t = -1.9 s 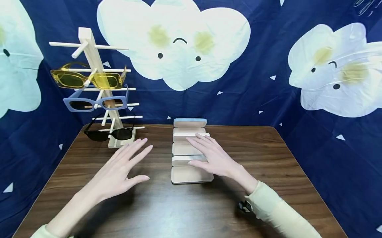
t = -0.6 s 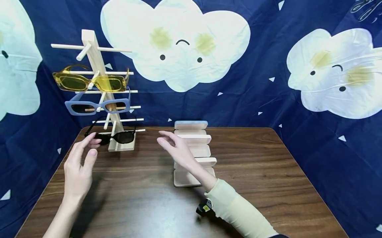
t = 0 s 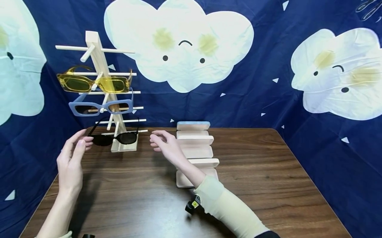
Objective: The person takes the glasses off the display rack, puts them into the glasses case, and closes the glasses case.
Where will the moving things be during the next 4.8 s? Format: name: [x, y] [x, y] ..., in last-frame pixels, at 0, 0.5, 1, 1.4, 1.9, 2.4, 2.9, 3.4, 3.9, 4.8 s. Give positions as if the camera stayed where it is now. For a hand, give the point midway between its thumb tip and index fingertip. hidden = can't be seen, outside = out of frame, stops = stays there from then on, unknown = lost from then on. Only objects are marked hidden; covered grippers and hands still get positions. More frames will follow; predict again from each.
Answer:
black sunglasses: [115, 138] [115, 138] [114, 138] [115, 138] [114, 140] [119, 147] [132, 152] [150, 149] [172, 150] [195, 155]
left hand: [76, 136] [76, 131] [79, 132] [89, 134] [85, 135] [88, 145] [101, 151] [121, 148] [145, 146] [167, 148]
right hand: [145, 134] [138, 132] [131, 132] [129, 132] [128, 132] [133, 136] [145, 140] [162, 139] [184, 140] [206, 147]

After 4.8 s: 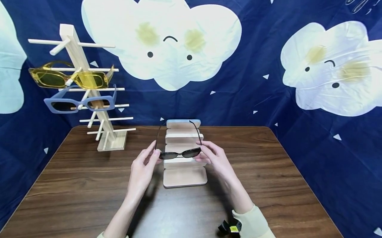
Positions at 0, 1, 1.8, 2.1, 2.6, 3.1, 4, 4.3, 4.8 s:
left hand: [151, 146] [156, 151] [156, 151] [156, 152] [158, 152] [159, 153] [159, 154] stops

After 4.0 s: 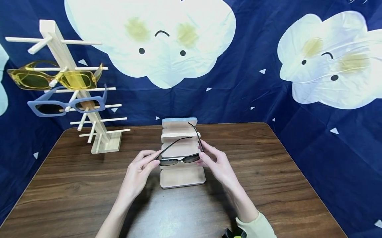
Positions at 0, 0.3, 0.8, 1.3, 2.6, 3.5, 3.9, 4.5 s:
black sunglasses: [180, 160] [180, 160] [180, 160] [180, 161] [179, 162] [180, 164] [180, 169] [184, 176]
left hand: [154, 155] [155, 156] [155, 158] [156, 158] [154, 158] [153, 159] [155, 164] [160, 171]
right hand: [195, 147] [195, 148] [195, 147] [195, 148] [191, 152] [191, 156] [192, 163] [197, 169]

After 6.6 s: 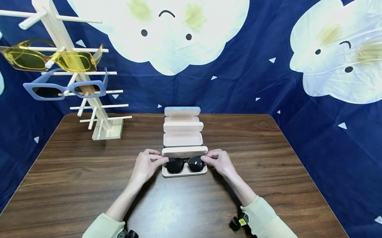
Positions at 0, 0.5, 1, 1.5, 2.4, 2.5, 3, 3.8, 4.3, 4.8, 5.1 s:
left hand: [159, 160] [159, 161] [159, 162] [160, 162] [159, 159] [158, 157] [156, 149] [162, 152] [160, 154] [159, 157] [160, 157]
right hand: [198, 160] [198, 160] [198, 160] [198, 160] [199, 161] [199, 160] [206, 150] [199, 152] [198, 154] [199, 156] [199, 157]

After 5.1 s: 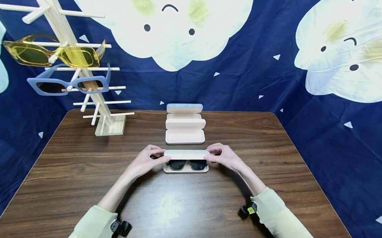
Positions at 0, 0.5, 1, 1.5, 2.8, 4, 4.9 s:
left hand: [162, 154] [162, 155] [163, 162] [163, 162] [141, 147] [57, 121] [26, 87]
right hand: [201, 155] [200, 156] [198, 162] [198, 163] [196, 141] [145, 105] [113, 85]

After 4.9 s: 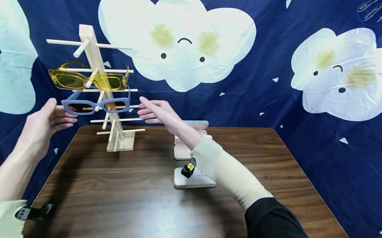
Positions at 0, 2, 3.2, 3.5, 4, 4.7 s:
blue-framed sunglasses: [97, 106] [113, 123] [182, 152] [191, 160] [194, 165] [198, 166]
right hand: [133, 103] [138, 113] [200, 144] [206, 152] [209, 158] [212, 159]

